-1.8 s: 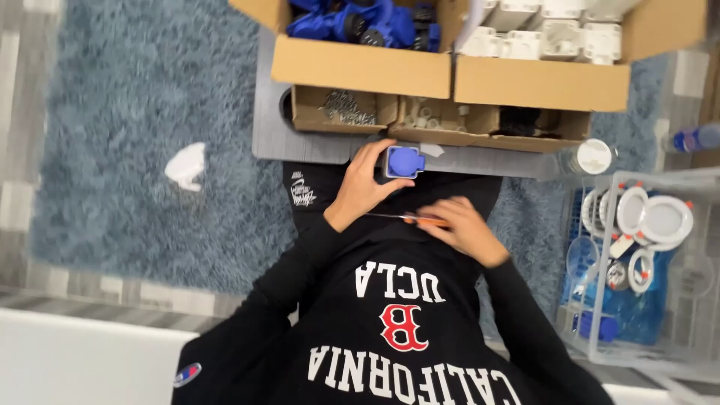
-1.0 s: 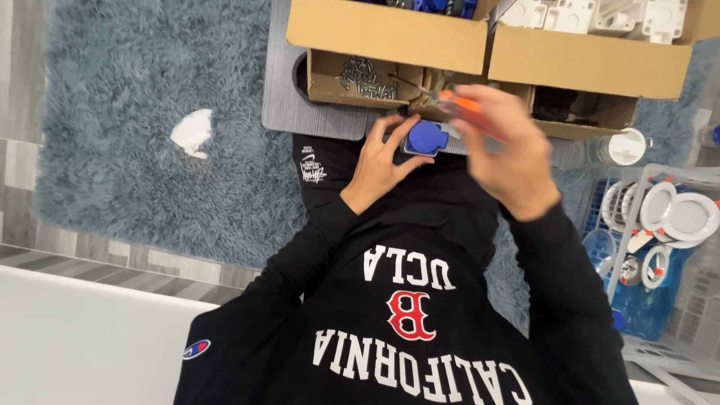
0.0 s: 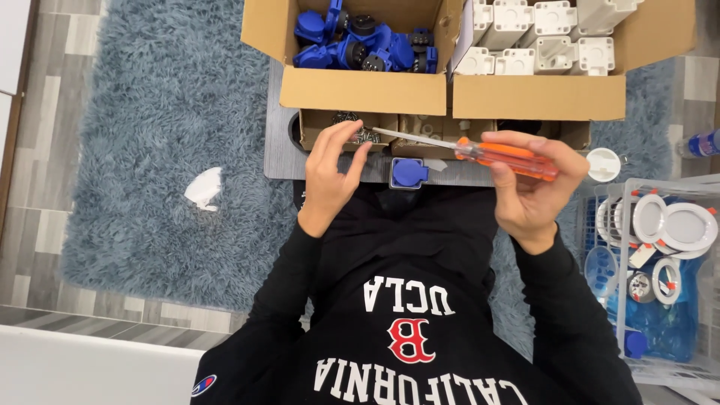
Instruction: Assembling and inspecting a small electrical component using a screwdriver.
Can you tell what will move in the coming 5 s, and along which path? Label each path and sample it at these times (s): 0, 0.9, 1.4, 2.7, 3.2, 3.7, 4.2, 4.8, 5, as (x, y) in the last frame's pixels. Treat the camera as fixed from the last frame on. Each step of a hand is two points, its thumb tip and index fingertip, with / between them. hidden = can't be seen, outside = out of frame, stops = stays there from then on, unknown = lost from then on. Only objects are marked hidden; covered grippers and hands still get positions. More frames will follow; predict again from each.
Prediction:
orange-handled screwdriver: (470, 149) (486, 150) (515, 138) (459, 124) (452, 119) (454, 124) (450, 126) stops
small metal screw: (375, 129) (373, 140) (410, 159) hidden hidden hidden hidden hidden hidden
left hand: (369, 143)/(362, 123) (370, 141)/(369, 136) (415, 163)/(412, 153) (419, 186)/(406, 159) stops
right hand: (496, 160)/(533, 143) (525, 155)/(562, 141) (534, 136)/(619, 92) (425, 122)/(453, 78) (449, 134)/(437, 78) (421, 135)/(432, 75) (427, 142)/(436, 95) (444, 156)/(425, 98) (421, 146)/(430, 104)

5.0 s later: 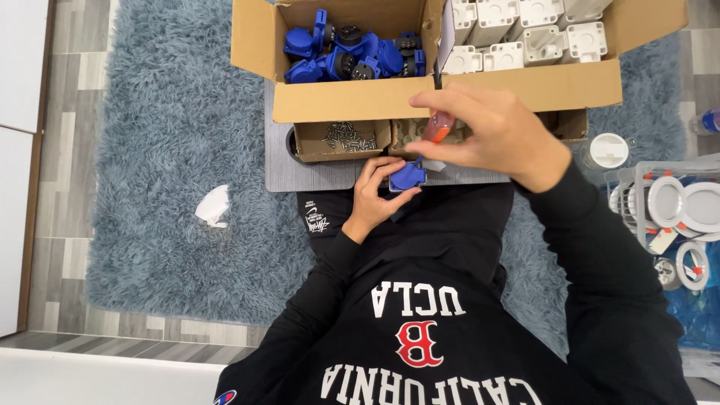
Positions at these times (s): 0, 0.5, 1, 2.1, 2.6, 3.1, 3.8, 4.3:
orange-handled screwdriver: (435, 132) (435, 139) (434, 132) (428, 141) (422, 142) (431, 146) (421, 128) (398, 139)
right hand: (411, 150)/(415, 108) (449, 150)/(406, 103) (399, 126)/(417, 94) (437, 150)/(396, 117) (410, 151)/(400, 121) (428, 165)/(420, 131) (439, 135)/(460, 109) (396, 146)/(391, 131)

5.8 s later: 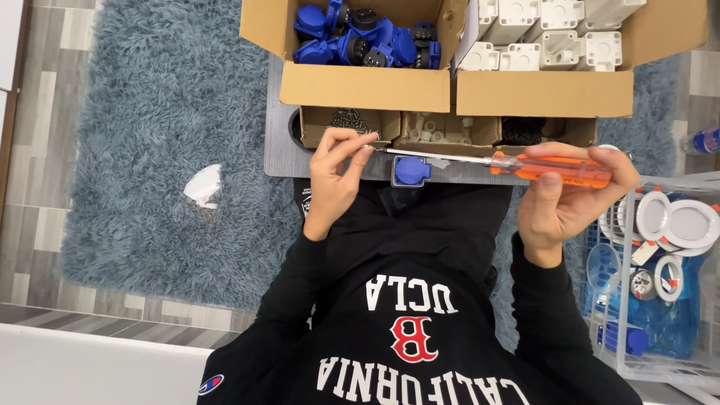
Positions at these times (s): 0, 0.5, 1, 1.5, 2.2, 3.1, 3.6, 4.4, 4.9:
orange-handled screwdriver: (503, 163) (506, 163) (499, 167) (516, 163) (471, 157) (454, 163) (460, 162) (459, 162) (454, 174)
small metal screw: (376, 147) (370, 153) (371, 153) (398, 171) hidden hidden hidden hidden hidden
left hand: (368, 147)/(374, 134) (371, 157)/(378, 145) (362, 156)/(372, 149) (395, 176)/(399, 155) (419, 184)/(416, 160) stops
right hand: (553, 169)/(593, 155) (560, 168)/(595, 154) (547, 179)/(584, 162) (553, 166)/(624, 130) (476, 165)/(507, 126) (440, 171)/(444, 126) (434, 162)/(452, 126) (426, 163)/(457, 131) (463, 187)/(439, 145)

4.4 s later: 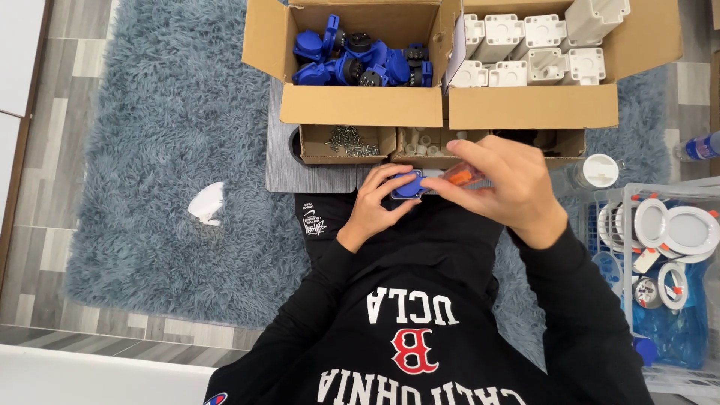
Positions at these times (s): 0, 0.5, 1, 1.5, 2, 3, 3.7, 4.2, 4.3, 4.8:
orange-handled screwdriver: (457, 177) (453, 189) (453, 180) (449, 181) (445, 187) (440, 187) (443, 183) (464, 188) (474, 172) (410, 143)
right hand: (425, 179)/(453, 147) (462, 201)/(437, 162) (424, 178)/(442, 144) (434, 184)/(436, 153) (456, 199)/(429, 148) (444, 195)/(425, 167) (434, 193)/(426, 160) (446, 203)/(455, 180) (479, 183)/(532, 149) (410, 149)/(427, 129)

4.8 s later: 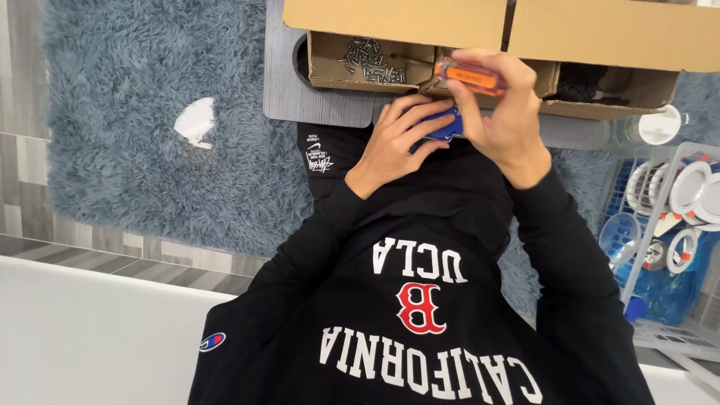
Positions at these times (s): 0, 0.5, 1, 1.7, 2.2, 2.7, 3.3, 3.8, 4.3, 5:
orange-handled screwdriver: (456, 74) (516, 81) (561, 145) (551, 151) (545, 156) (456, 137) (419, 111) (446, 125) (451, 112) (462, 130)
small metal screw: hidden (407, 51) (401, 109) (380, 112) (410, 145) hidden hidden hidden hidden hidden
left hand: (448, 140)/(451, 117) (443, 133)/(435, 101) (394, 108)/(399, 101) (379, 117)/(387, 108) (406, 135)/(410, 120) (450, 169)/(454, 116) (428, 124)/(423, 88) (464, 145)/(460, 106) (467, 130)/(476, 78) (468, 149)/(501, 102)
right hand: (452, 82)/(485, 58) (532, 90)/(593, 79) (612, 159)/(670, 150) (597, 169)/(654, 159) (580, 161)/(671, 128) (469, 168)/(510, 111) (437, 148)/(465, 119) (433, 143)/(461, 112) stops

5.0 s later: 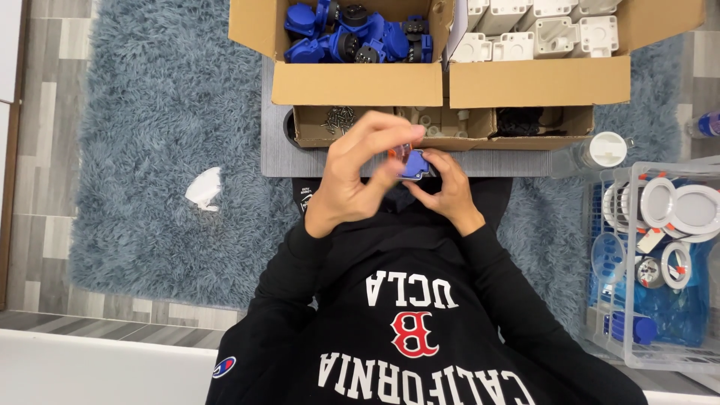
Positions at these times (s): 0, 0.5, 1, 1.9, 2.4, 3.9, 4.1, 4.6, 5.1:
left hand: (405, 165)/(422, 129) (425, 173)/(424, 126) (420, 159)/(423, 124) (410, 149)/(420, 115) (397, 140)/(421, 112) (393, 158)/(423, 141) (412, 164)/(417, 129) (406, 160)/(424, 130) (396, 150)/(427, 127)

